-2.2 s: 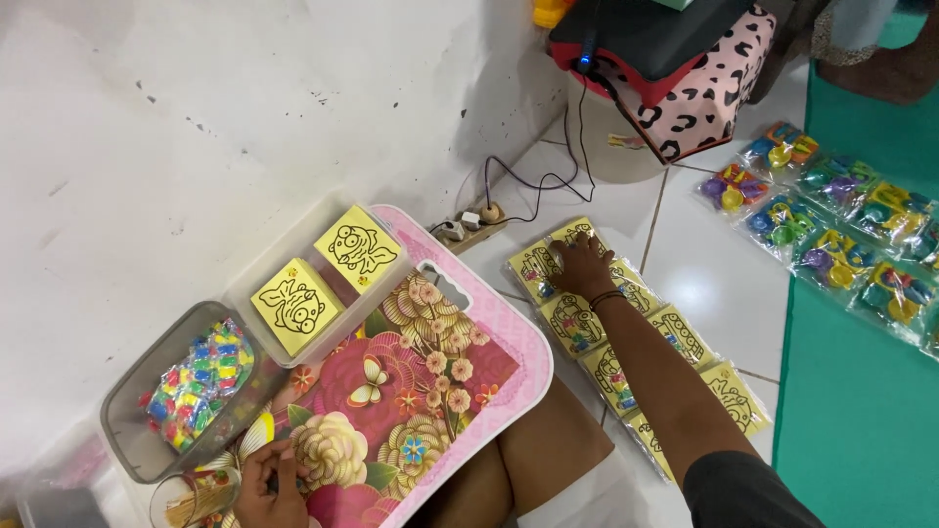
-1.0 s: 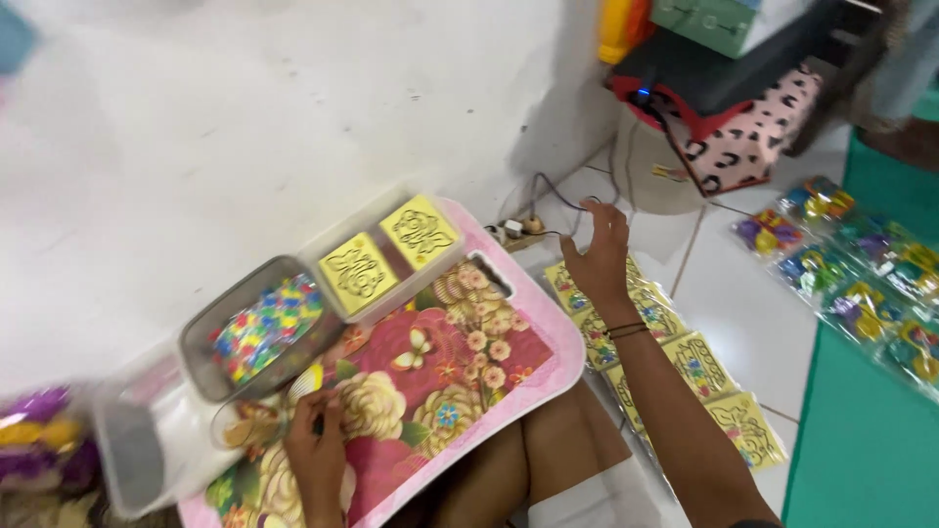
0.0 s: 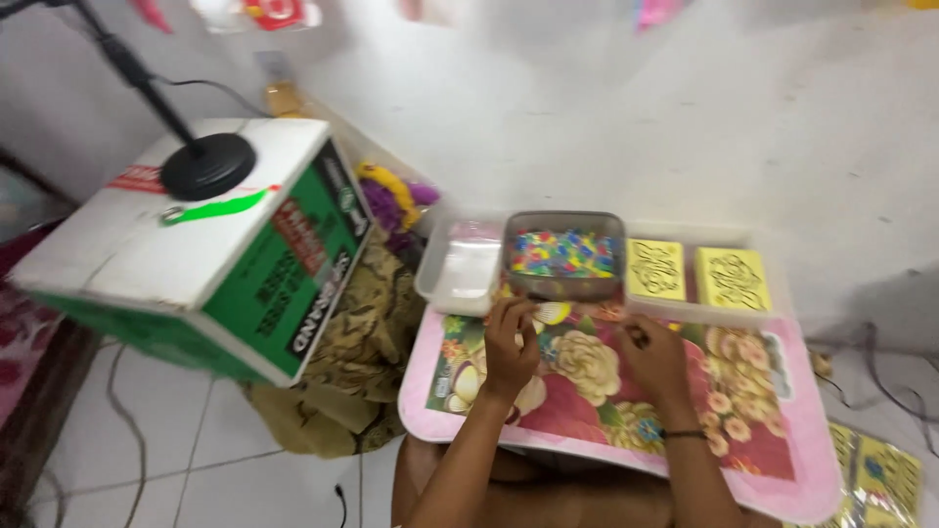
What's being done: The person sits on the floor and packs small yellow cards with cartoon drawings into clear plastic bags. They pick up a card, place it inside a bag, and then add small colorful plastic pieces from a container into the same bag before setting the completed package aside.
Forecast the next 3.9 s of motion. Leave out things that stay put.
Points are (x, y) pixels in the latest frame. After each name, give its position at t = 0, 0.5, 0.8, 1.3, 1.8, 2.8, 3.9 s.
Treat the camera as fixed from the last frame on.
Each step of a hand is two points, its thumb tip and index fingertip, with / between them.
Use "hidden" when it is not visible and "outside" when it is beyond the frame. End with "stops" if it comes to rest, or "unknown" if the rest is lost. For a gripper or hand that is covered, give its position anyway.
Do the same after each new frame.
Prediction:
clear plastic bag: hidden (488, 281) (482, 275) (489, 276) (601, 286) (634, 329) (633, 336)
left hand: (525, 317)/(544, 308) (484, 277)/(491, 269) (476, 292)/(476, 289) (471, 271)/(483, 256) (560, 283)/(607, 264) (614, 339)/(611, 296) (603, 338)/(605, 347)
right hand: (617, 334)/(618, 332) (640, 339)/(637, 337) (637, 336)/(632, 334) (638, 338)/(635, 337) (698, 331)/(663, 333) (686, 324)/(677, 332) (690, 320)/(681, 329)

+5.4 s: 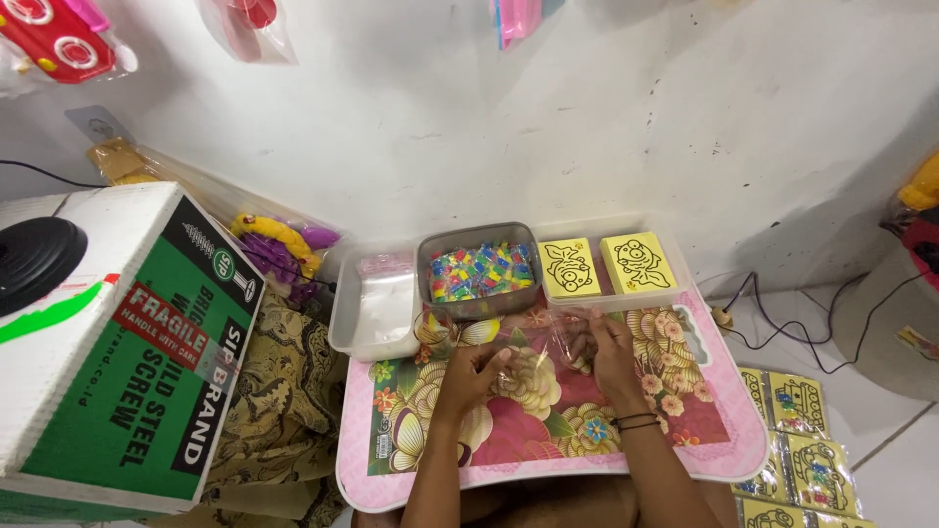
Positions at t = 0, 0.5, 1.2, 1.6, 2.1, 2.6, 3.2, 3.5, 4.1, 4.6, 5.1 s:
yellow fish drawing card: (569, 267) (569, 267) (569, 267) (569, 267) (569, 267) (569, 267) (572, 267) (573, 263) (617, 251) (619, 305) (614, 306)
left hand: (508, 353)/(516, 366) (503, 338)/(497, 380) (512, 357)/(510, 360) (505, 348)/(504, 358) (506, 348)/(504, 361) (502, 350)/(504, 354) stops
right hand: (599, 303)/(566, 317) (584, 313)/(567, 324) (594, 310)/(567, 327) (610, 307)/(580, 318) (614, 309)/(588, 310) (606, 285)/(607, 278) (581, 284)/(611, 283) (589, 280)/(609, 283) (617, 281)/(662, 235) (628, 310)/(669, 305) (632, 313)/(664, 315)

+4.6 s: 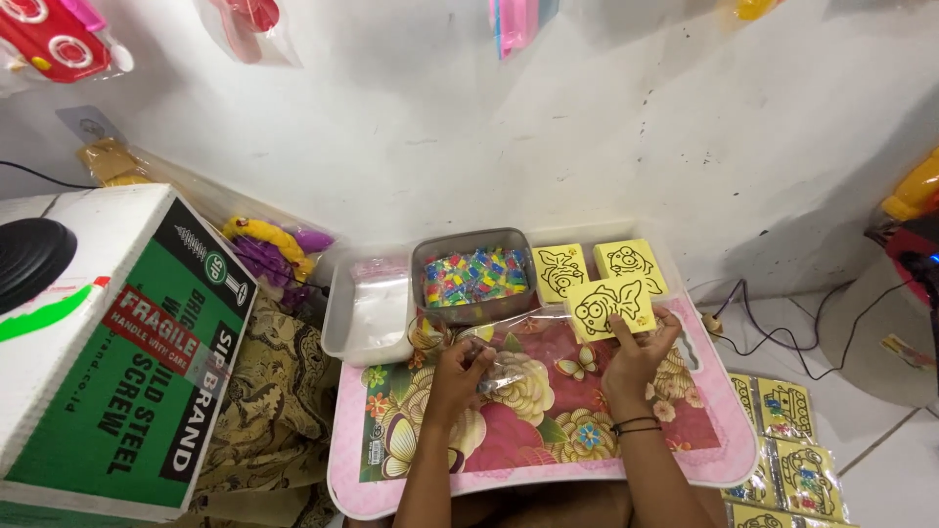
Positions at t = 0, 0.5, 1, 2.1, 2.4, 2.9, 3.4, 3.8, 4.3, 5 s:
yellow fish drawing card: (610, 308) (605, 309) (590, 314) (531, 332) (523, 337) (510, 347) stops
left hand: (493, 348)/(493, 358) (493, 346)/(494, 354) (493, 348)/(493, 351) (497, 351)/(496, 353) (498, 356)/(493, 364) (493, 359)/(493, 356) (492, 360)/(489, 343) stops
right hand: (619, 313)/(659, 308) (623, 316)/(654, 318) (617, 318)/(640, 312) (559, 332)/(569, 321) (558, 336)/(561, 323) (547, 348)/(547, 334) (547, 350)/(546, 337) (545, 350)/(545, 338) (558, 331)/(549, 338) (569, 318)/(549, 338)

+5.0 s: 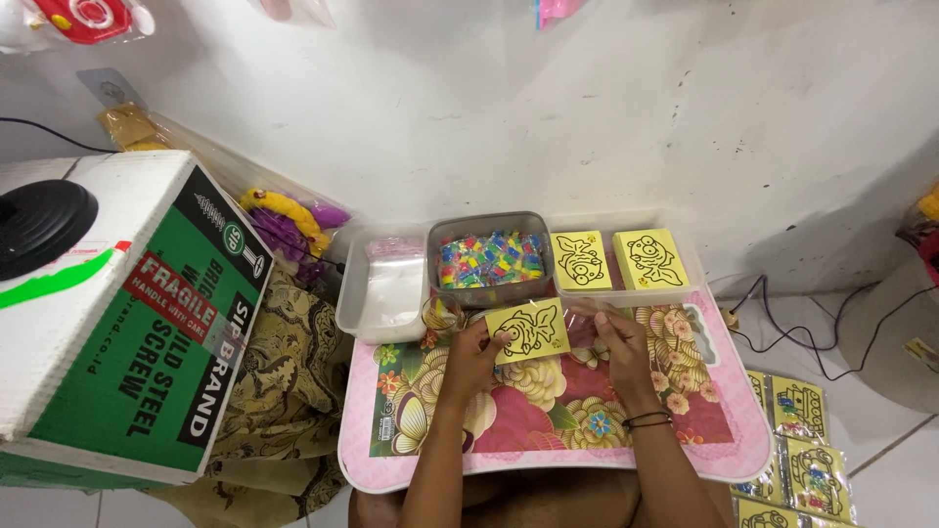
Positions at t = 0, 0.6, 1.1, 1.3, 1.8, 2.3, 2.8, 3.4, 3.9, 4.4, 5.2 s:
yellow fish drawing card: (527, 331) (526, 331) (531, 332) (531, 333) (530, 332) (530, 333) (532, 333) (534, 342) stops
clear plastic bag: (544, 329) (545, 331) (544, 333) (542, 334) (544, 333) (549, 333) (553, 333) (551, 341) stops
small packet of colorful pieces: hidden hidden hidden hidden (503, 262) (535, 242) (643, 319) (565, 331) (542, 335) (533, 336) (543, 331)
left hand: (508, 334)/(510, 320) (505, 334)/(509, 322) (510, 338)/(514, 331) (509, 337)/(514, 333) (508, 335)/(514, 326) (509, 336)/(514, 321) (509, 334)/(512, 320) (514, 340)/(519, 333) (516, 345)/(517, 346) (516, 345)/(520, 333) (514, 343)/(516, 327)
right hand: (597, 305)/(575, 325) (639, 306)/(635, 294) (489, 255)/(521, 282) (480, 261)/(519, 289) (496, 265)/(516, 283) (542, 261)/(538, 215) (660, 321)/(673, 297) (585, 326)/(596, 295) (555, 339)/(566, 304) (547, 335)/(561, 341) (553, 346)/(555, 335)

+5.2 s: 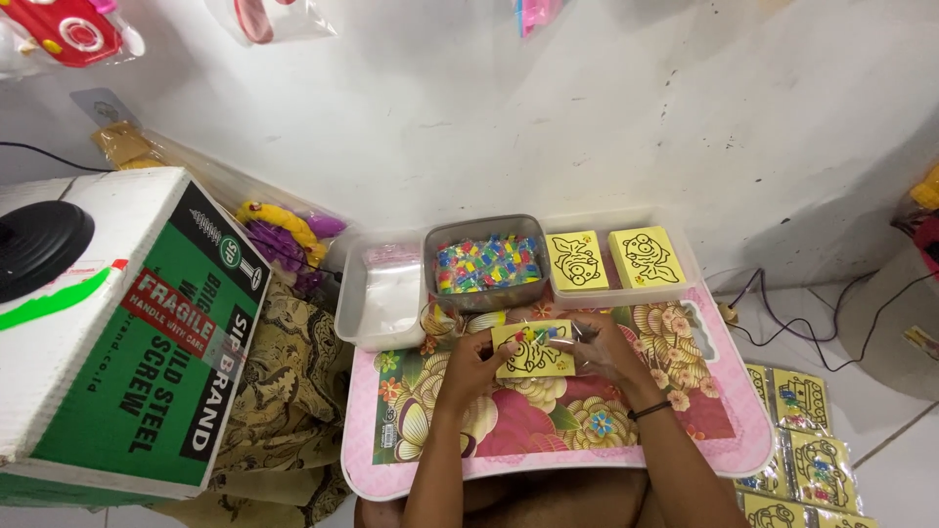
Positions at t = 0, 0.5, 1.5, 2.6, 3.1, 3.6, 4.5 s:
small packet of colorful pieces: (540, 334) (530, 337) (534, 340) (535, 338) (531, 333) (533, 334) (512, 321)
left hand: (511, 347)/(513, 331) (515, 351)/(517, 335) (517, 354)/(522, 348) (517, 346)/(517, 363) (518, 347)/(520, 360) (520, 347)/(517, 366) (502, 334)/(510, 334)
right hand: (549, 349)/(551, 338) (552, 343)/(549, 339) (549, 347)/(551, 339) (551, 359)/(554, 345) (551, 340)/(554, 335) (549, 339)/(553, 336) (594, 317)/(588, 327)

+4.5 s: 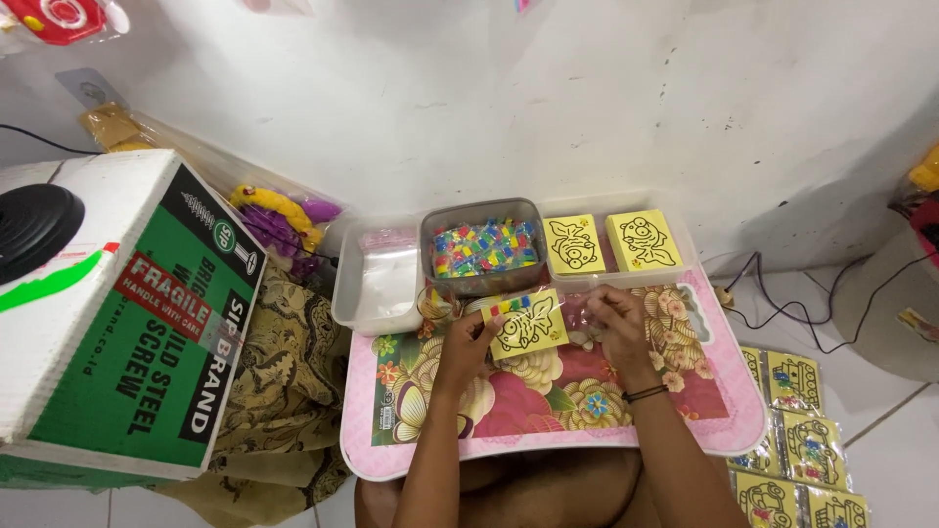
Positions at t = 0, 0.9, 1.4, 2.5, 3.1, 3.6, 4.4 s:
yellow fish drawing card: (525, 324) (510, 339) (537, 328) (505, 337) (530, 329) stops
clear plastic bag: (541, 321) (517, 340) (553, 325) (512, 338) (547, 325) stops
thin wooden stick: hidden hidden hidden (440, 299) (586, 278) (638, 306) (624, 308)
left hand: (500, 319)/(508, 319) (501, 328)/(504, 333) (487, 332)/(496, 331) (493, 323)/(489, 344) (509, 326)/(511, 331) (508, 324)/(513, 323) (505, 323)/(511, 321)
right hand: (593, 302)/(587, 311) (475, 289)/(470, 277) (442, 307)/(448, 295) (451, 291)/(447, 287) (588, 273)/(590, 269) (635, 312)/(636, 302) (634, 316)/(637, 310)

